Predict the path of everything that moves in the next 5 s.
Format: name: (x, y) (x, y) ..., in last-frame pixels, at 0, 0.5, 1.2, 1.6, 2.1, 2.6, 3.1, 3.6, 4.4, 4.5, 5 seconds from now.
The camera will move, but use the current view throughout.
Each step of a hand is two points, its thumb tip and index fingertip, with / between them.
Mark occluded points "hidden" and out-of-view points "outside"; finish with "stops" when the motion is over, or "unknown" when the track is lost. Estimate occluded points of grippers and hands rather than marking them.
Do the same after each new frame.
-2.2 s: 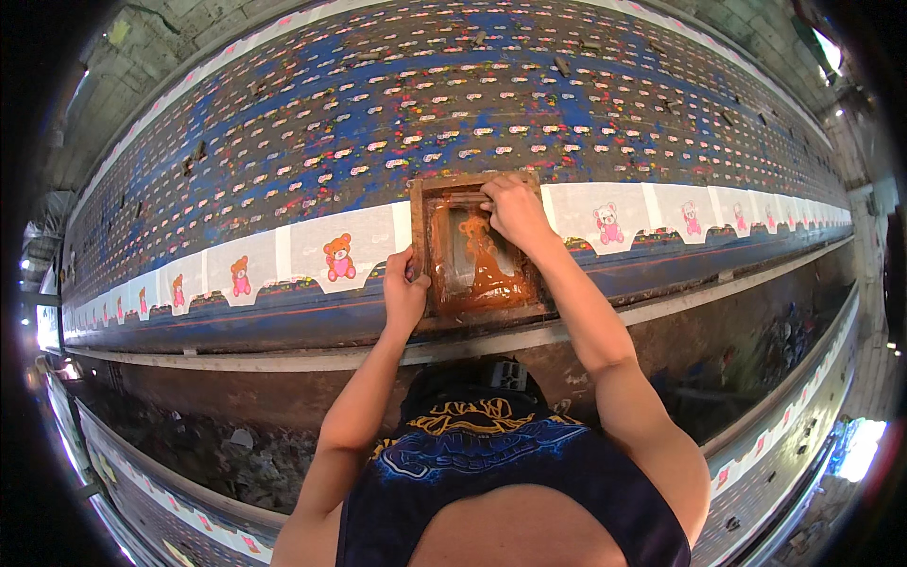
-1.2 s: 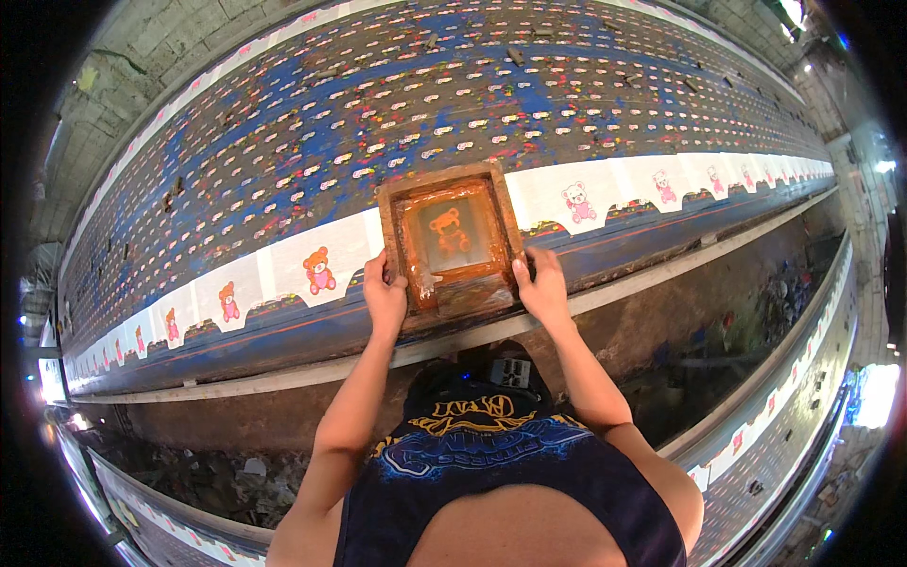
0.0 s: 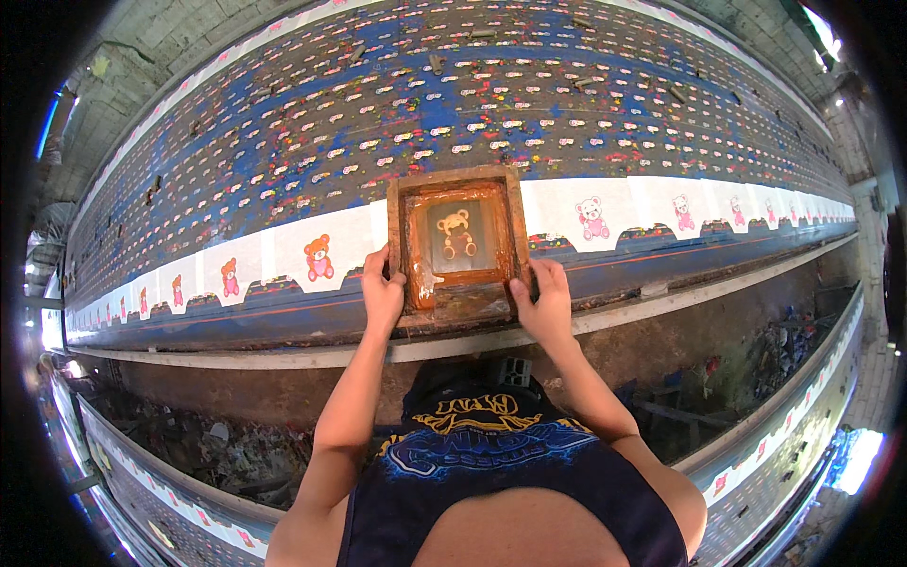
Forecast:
wooden screen-printing frame with teddy bear stencil: (459, 245) (460, 245) (462, 247) (459, 243) (552, 229) (585, 231) (580, 229) (580, 231) (579, 230) (579, 230) (627, 221)
small ink-stained squeegee: (469, 301) (466, 277) (474, 270) (540, 288) (540, 288) (540, 288) (551, 276) (555, 235) (577, 278) (584, 279) (638, 272)
left hand: (398, 277)/(389, 246) (401, 276)/(392, 247) (403, 277)/(393, 249) (401, 276)/(392, 247) (487, 262)/(479, 228) (525, 259)/(514, 227) (527, 257)/(515, 226) (529, 258)/(518, 227) (526, 257)/(514, 228) (526, 256)/(513, 227) (575, 247)/(567, 214)
right hand: (506, 288)/(523, 264) (482, 292)/(471, 274) (483, 280)/(477, 265) (516, 278)/(534, 260) (610, 259)/(616, 251) (637, 257)/(640, 250) (613, 284)/(610, 265) (609, 237)/(604, 225) (610, 294)/(608, 272) (618, 288)/(624, 262) (676, 248)/(675, 244)

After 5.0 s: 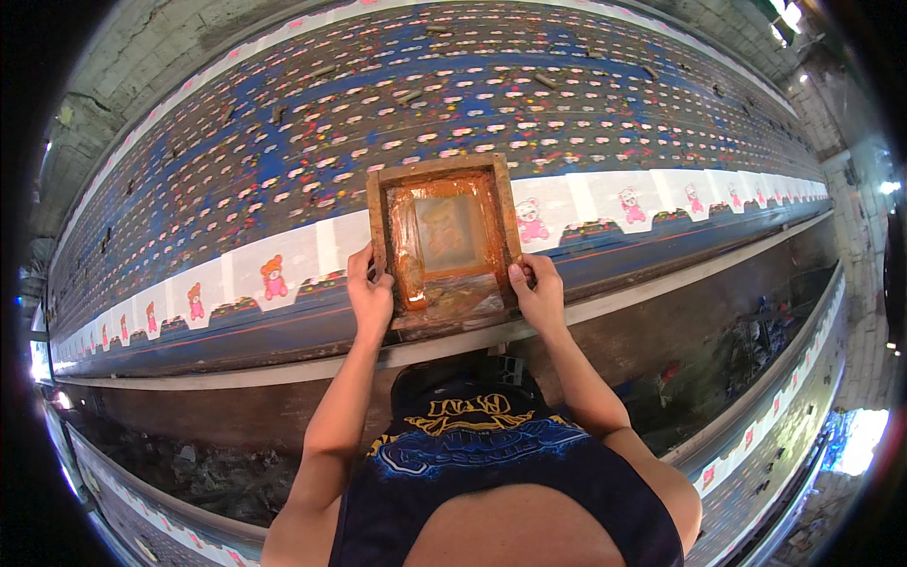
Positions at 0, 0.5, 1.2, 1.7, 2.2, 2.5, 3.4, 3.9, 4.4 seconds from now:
wooden screen-printing frame with teddy bear stencil: (444, 242) (525, 231) (522, 233) (522, 236) (523, 235) (522, 234) (608, 214) stops
small ink-stained squeegee: (462, 299) (462, 299) (529, 280) (517, 254) (507, 211) (517, 282) (578, 274) (578, 274) (587, 271)
left hand: (386, 278)/(374, 245) (464, 265)/(453, 233) (466, 264)/(455, 233) (468, 266)/(456, 237) (469, 266)/(457, 236) (469, 265)/(456, 236) (558, 245)/(547, 215) (574, 243)/(564, 215) (574, 241)/(562, 217)
right hand: (512, 266)/(520, 260) (584, 250)/(586, 247) (555, 291)/(550, 269) (554, 254)/(543, 241) (536, 206)/(535, 197) (550, 286)/(550, 268) (654, 235)/(655, 228) (664, 235)/(662, 229) (651, 269)/(650, 249)

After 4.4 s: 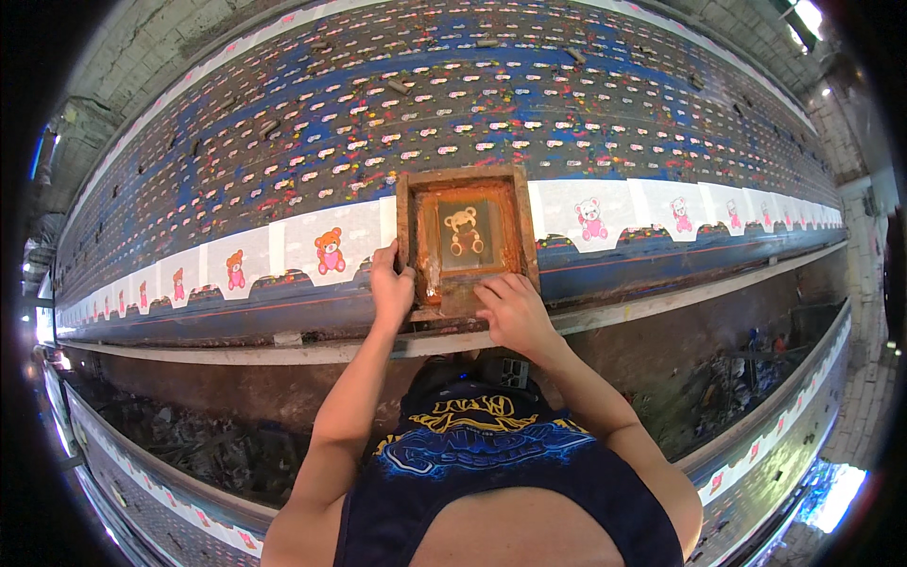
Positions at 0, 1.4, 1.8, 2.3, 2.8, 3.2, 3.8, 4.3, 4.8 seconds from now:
wooden screen-printing frame with teddy bear stencil: (466, 242) (465, 249) (467, 242) (559, 223) (580, 229) (573, 230) (577, 230) (578, 231) (585, 228)
small ink-stained squeegee: (472, 295) (475, 294) (547, 279) (547, 279) (547, 279) (551, 282) (544, 244) (540, 212) (604, 277)
left hand: (404, 271)/(395, 243) (407, 276)/(396, 247) (405, 270)/(395, 242) (497, 253)/(490, 221) (520, 256)/(511, 225) stops
right hand: (483, 313)/(479, 290) (490, 313)/(481, 289) (530, 269)/(537, 263) (616, 256)/(619, 250) (630, 260)/(630, 254) (606, 293)/(604, 272) (602, 249)/(598, 234) (595, 218)/(594, 209) (628, 271)/(636, 249)

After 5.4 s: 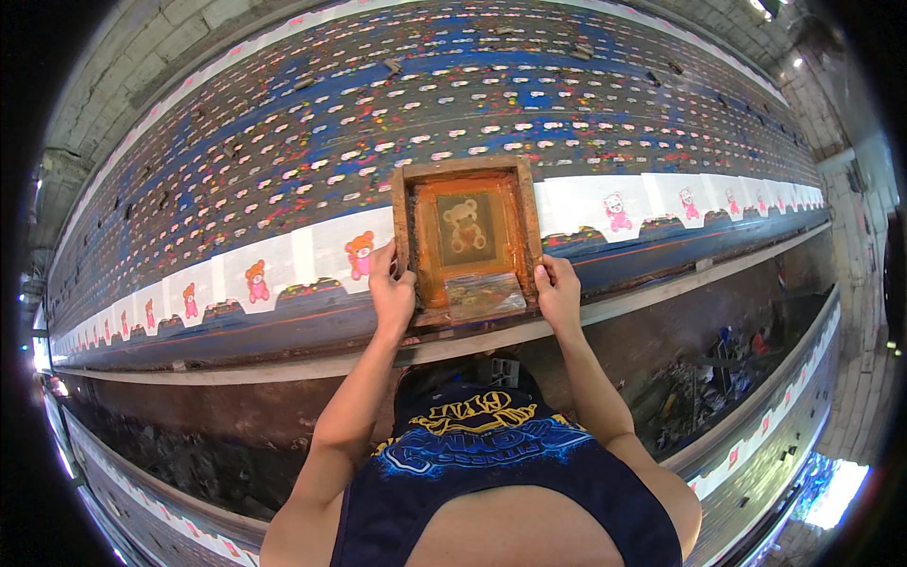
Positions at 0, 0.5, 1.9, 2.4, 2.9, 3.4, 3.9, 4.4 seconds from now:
wooden screen-printing frame with teddy bear stencil: (466, 238) (501, 239) (503, 240) (501, 240) (544, 228) (607, 222) stops
small ink-stained squeegee: (483, 295) (483, 295) (488, 202) (511, 289) (617, 268) (617, 268) (617, 268) (612, 254)
left hand: (406, 273)/(395, 239) (442, 274)/(430, 242) (447, 273)/(438, 240) (445, 271)/(434, 241) (485, 260)/(474, 223) (562, 252)/(549, 220) stops
right hand: (538, 267)/(540, 260) (564, 265)/(566, 258) (512, 202)/(511, 192) (530, 307)/(532, 280) (600, 258)/(602, 249) (654, 248)/(654, 238) (656, 250)/(658, 238) (638, 263)/(633, 246)

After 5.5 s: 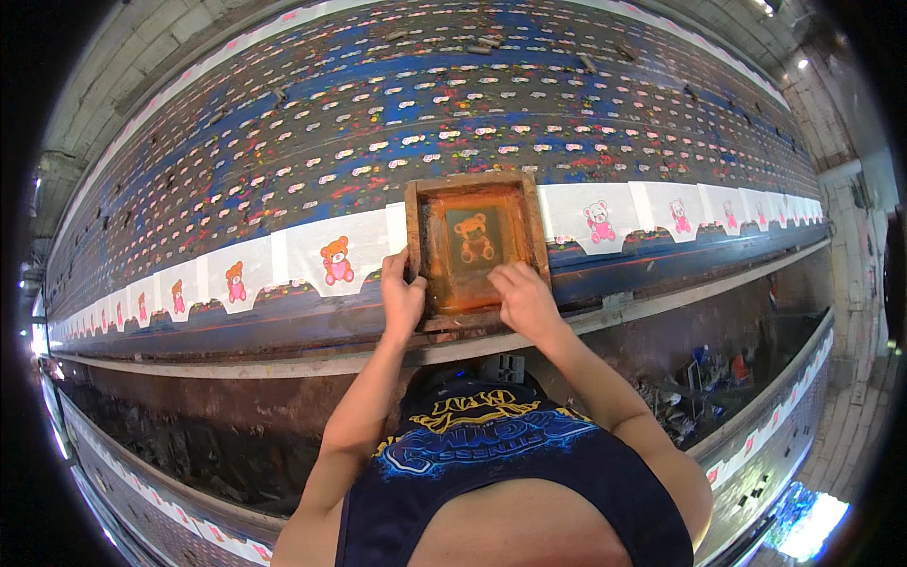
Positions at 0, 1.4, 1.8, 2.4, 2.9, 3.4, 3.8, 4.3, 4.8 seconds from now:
wooden screen-printing frame with teddy bear stencil: (476, 248) (592, 232) (585, 232) (587, 232) (586, 233) (596, 232) (644, 221) (669, 225) (662, 224)
small ink-stained squeegee: (479, 283) (601, 282) (580, 285) (554, 222) (548, 242) (584, 282) (584, 282) (584, 282) (606, 281)
left hand: (418, 280)/(407, 249) (538, 259)/(525, 229) (537, 259)/(525, 229) (541, 261)/(527, 230) (541, 262)/(527, 231) (541, 259)/(528, 228) (600, 248)/(592, 216) (632, 246)/(622, 219) (634, 246)/(622, 218)
right hand: (503, 296)/(494, 278) (640, 257)/(642, 247) (617, 293)/(614, 273) (610, 229)/(605, 215) (613, 242)/(611, 231) (639, 263)/(645, 247) (683, 249)/(682, 240) (703, 249)/(701, 241) (695, 279)/(694, 262)

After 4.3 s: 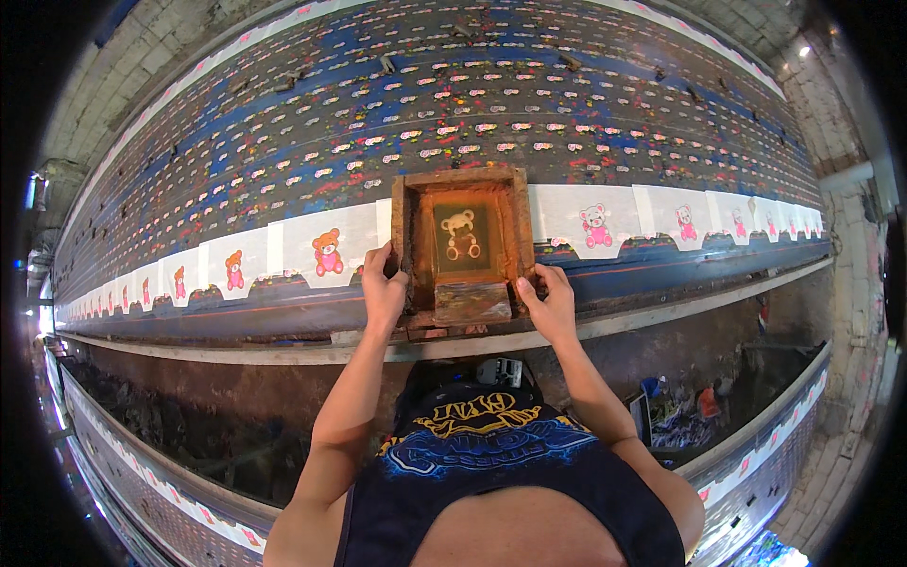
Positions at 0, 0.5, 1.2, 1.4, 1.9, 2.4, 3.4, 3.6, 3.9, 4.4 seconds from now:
wooden screen-printing frame with teddy bear stencil: (462, 247) (464, 245) (465, 245) (467, 247) (467, 246) (475, 240) (590, 236) stops
small ink-stained squeegee: (472, 302) (468, 304) (467, 223) (466, 197) (473, 301) (486, 303) (486, 303) (587, 289) (584, 278) (579, 215)
left hand: (399, 275)/(391, 243) (402, 275)/(392, 242) (404, 276)/(397, 243) (405, 275)/(397, 241) (405, 274)/(395, 242) (411, 270)/(403, 234) (528, 261)/(517, 231) stops
right hand: (520, 280)/(537, 266) (486, 323)/(479, 300) (484, 236)/(476, 220) (477, 203)/(476, 194) (490, 320)/(482, 296) (540, 278)/(550, 269) (636, 278)/(648, 258) (613, 315)/(616, 287) (619, 290)/(613, 274) (608, 227)/(603, 213)

